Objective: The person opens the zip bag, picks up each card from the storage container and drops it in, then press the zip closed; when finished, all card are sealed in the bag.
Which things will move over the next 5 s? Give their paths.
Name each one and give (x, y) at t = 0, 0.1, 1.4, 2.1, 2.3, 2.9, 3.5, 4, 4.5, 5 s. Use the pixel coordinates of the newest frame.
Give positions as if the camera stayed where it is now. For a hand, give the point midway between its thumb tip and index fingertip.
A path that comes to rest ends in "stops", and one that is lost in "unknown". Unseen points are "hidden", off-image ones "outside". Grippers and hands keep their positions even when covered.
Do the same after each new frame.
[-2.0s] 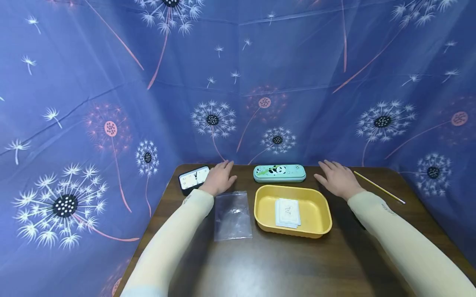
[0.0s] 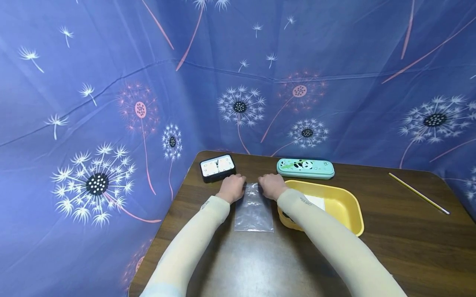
clear plastic zip bag: (254, 207) (254, 207) (259, 191) (263, 187) (262, 184) (261, 183) (261, 182) (266, 187) (267, 187) (272, 190)
left hand: (247, 188) (247, 188) (255, 168) (258, 172) (254, 172) (264, 186) (263, 186) (266, 188) (272, 191) (273, 193)
right hand: (269, 190) (269, 190) (277, 174) (281, 186) (280, 189) (279, 196) (274, 199) (270, 192) (272, 190) (275, 193)

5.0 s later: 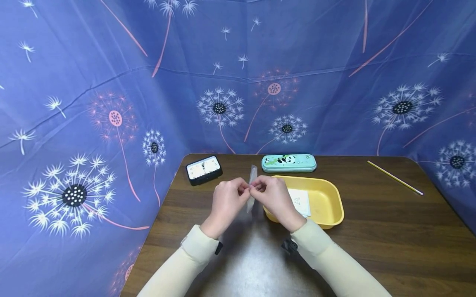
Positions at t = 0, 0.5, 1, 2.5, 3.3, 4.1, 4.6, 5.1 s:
clear plastic zip bag: (252, 186) (247, 184) (248, 183) (251, 185) (250, 192) (249, 202) (249, 200) (249, 198)
left hand: (253, 190) (241, 186) (235, 187) (240, 175) (234, 193) (239, 200) (239, 196) (238, 194)
right hand: (255, 189) (266, 189) (274, 187) (271, 189) (274, 192) (269, 204) (273, 199) (296, 183)

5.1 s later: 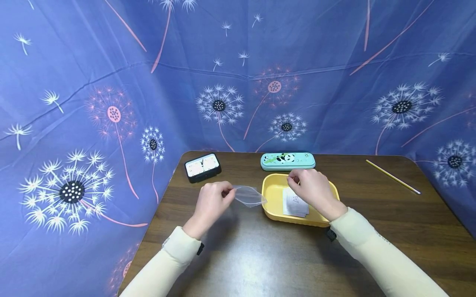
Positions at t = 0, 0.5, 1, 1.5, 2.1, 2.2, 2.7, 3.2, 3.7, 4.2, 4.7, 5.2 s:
white paper card: (296, 201) (296, 201) (296, 201) (296, 201) (294, 202) (295, 202) (296, 199) (298, 196) (300, 196) (304, 196) (304, 189) (289, 180)
right hand: (296, 181) (304, 185) (301, 197) (299, 201) (299, 203) (298, 203) (299, 199) (301, 188) (305, 186) (308, 191) (308, 186) (295, 182)

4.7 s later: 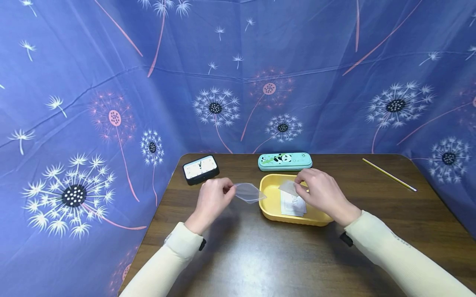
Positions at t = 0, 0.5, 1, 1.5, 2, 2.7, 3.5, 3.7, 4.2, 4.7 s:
white paper card: (290, 188) (270, 180) (254, 189) (250, 188) (249, 188) hidden hidden hidden hidden hidden
right hand: (303, 186) (289, 182) (271, 191) (263, 192) (256, 188) (253, 187) (264, 186) (272, 182) (293, 179) (300, 191)

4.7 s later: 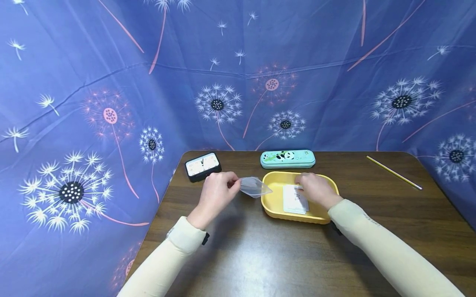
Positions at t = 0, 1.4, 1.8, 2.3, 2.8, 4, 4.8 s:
white paper card: (295, 198) (294, 199) (293, 198) (296, 194) (296, 199) (271, 178) (255, 189)
right hand: (303, 190) (301, 197) (300, 194) (305, 185) (306, 190) (292, 179) (271, 193)

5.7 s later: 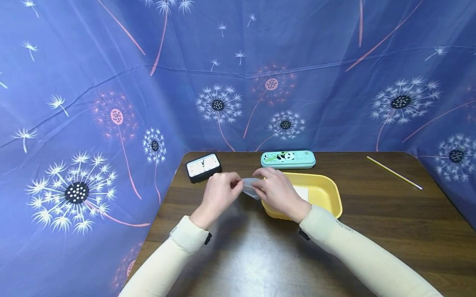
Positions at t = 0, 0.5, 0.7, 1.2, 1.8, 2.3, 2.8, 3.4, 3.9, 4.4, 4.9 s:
right hand: (257, 188) (261, 186) (263, 184) (280, 178) (299, 181) (305, 196) (304, 198) (307, 197) (307, 195) (307, 186) (310, 182)

